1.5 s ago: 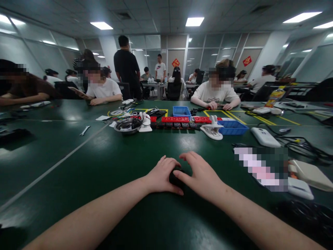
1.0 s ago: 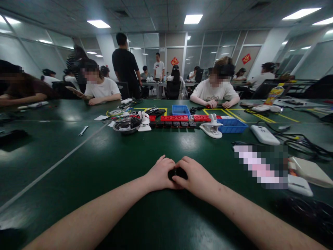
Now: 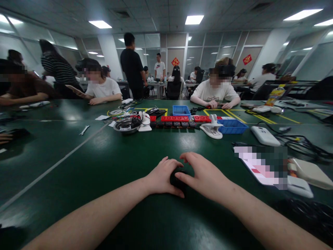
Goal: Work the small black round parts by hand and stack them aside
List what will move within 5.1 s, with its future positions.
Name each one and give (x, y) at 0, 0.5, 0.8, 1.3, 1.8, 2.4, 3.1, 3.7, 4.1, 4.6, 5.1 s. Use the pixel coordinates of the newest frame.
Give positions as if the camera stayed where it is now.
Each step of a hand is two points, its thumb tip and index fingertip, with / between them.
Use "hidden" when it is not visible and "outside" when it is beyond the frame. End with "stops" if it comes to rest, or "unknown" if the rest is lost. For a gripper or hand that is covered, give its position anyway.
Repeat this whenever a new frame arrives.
black round ring cap: (178, 176) (180, 176) (178, 181) (179, 185) (179, 179) (175, 181) (181, 180) (178, 183) (172, 182) (179, 179) (177, 183)
left hand: (184, 200)/(184, 168) (186, 193)/(182, 174) (181, 193)/(182, 180) (180, 195)/(187, 170) (186, 198)/(183, 177) (180, 198)/(184, 183) (183, 201)/(186, 174) (180, 197)/(183, 180) (177, 198)/(184, 180) (185, 203)/(185, 172) (181, 195)/(181, 179)
right hand: (178, 173)/(179, 162) (177, 180)/(181, 174) (186, 186)/(173, 184) (185, 189)/(173, 196) (178, 183)/(179, 177) (183, 192)/(178, 199) (179, 183)/(178, 178) (185, 190)/(174, 186) (180, 195)/(175, 205) (177, 188)/(176, 175) (182, 189)/(173, 186)

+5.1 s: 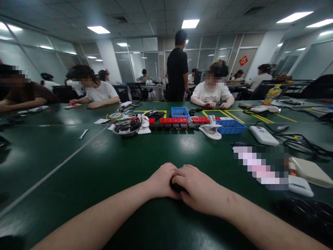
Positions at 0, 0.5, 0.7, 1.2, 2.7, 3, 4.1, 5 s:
left hand: (181, 198)/(181, 181) (180, 200)/(185, 183) (182, 200)/(187, 174) (182, 196)/(182, 177) (185, 200)/(183, 179) (183, 200)/(184, 181) (187, 207)/(186, 178) (182, 210)/(188, 180)
right hand: (182, 192)/(173, 189) (181, 196)/(176, 206) (180, 189)/(173, 192) (177, 186)/(174, 177) (177, 186)/(180, 177) (184, 190)/(175, 184) (180, 186)/(179, 181) (184, 197)/(174, 199)

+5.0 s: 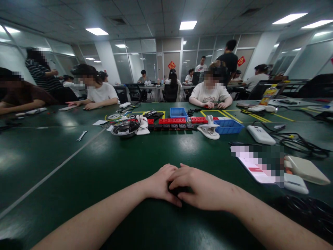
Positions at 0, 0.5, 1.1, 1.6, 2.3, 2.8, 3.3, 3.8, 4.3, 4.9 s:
black round ring cap: (177, 188) (179, 184) (173, 187) (179, 183) (178, 186) (171, 185) (179, 185) (178, 184) (173, 186) (179, 181)
left hand: (180, 210)/(187, 180) (184, 205)/(182, 182) (179, 205)/(181, 190) (185, 213)/(187, 179) (184, 205)/(184, 182) (178, 205)/(184, 185) (185, 213)/(187, 179) (185, 204)/(183, 180) (180, 203)/(183, 188) (184, 204)/(186, 172)
right hand: (182, 196)/(171, 198) (178, 194)/(178, 184) (188, 197)/(177, 207) (175, 189)/(177, 173) (179, 193)/(176, 184) (184, 200)/(177, 209) (177, 193)/(178, 184) (178, 190)/(177, 182) (183, 194)/(177, 207) (176, 182)/(174, 179)

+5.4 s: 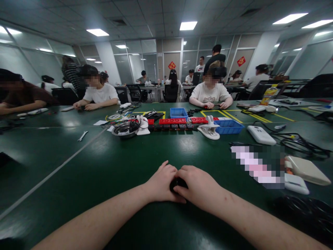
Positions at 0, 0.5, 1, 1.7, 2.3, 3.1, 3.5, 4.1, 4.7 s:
black round ring cap: (178, 184) (178, 184) (177, 185) (177, 189) (180, 184) (186, 166) (186, 165) (185, 167) (186, 164)
black round threaded base: hidden hidden hidden hidden (173, 187) (171, 167) (170, 167) (162, 164) (76, 199)
left hand: (185, 203)/(183, 182) (184, 201)/(181, 182) (181, 200)/(183, 182) (181, 205)/(187, 180) (181, 200)/(184, 180) (178, 175)/(175, 156) (175, 173)/(176, 157) (160, 165)/(164, 157) (76, 196)/(82, 188)
right hand: (178, 187)/(177, 182) (177, 190)/(178, 182) (180, 191)/(177, 183) (178, 194)/(170, 194) (181, 190)/(175, 179) (186, 166)/(184, 157) (185, 158)/(186, 152) (186, 160)/(186, 154) (184, 162)/(183, 155)

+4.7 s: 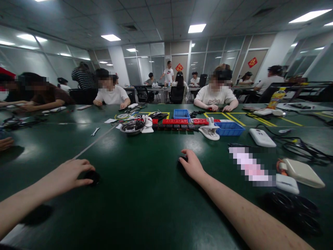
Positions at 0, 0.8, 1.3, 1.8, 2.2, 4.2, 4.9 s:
black round ring cap: (183, 160) (183, 160) (182, 159) (181, 160) (183, 163) hidden (33, 211)
black round threaded base: (92, 178) (59, 177) (45, 206) (37, 212) (29, 218) stops
left hand: (91, 177)/(96, 172) (57, 174)/(63, 170) (43, 204)/(50, 199) (60, 205)/(74, 182) (187, 169)/(186, 154) unknown
right hand: (181, 157)/(181, 152) (180, 158)/(180, 153) (180, 157)/(180, 153) (181, 154)/(180, 152) (190, 150)/(188, 147) (183, 153)/(180, 158) (183, 153)/(180, 158)

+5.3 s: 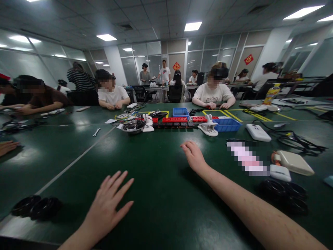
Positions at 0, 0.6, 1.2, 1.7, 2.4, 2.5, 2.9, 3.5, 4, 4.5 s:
black round two-piece part: hidden hidden (224, 178) (173, 154) (175, 155) (175, 158) (174, 162) (176, 157) (172, 159) (172, 161)
left hand: (128, 202)/(132, 181) (189, 171)/(185, 154) (188, 171)/(187, 155) (173, 158)/(174, 147) (177, 162)/(176, 155) (177, 166)/(178, 157) (176, 169)/(179, 158) (179, 166)/(178, 155) (174, 167)/(178, 157) (176, 170)/(180, 157)

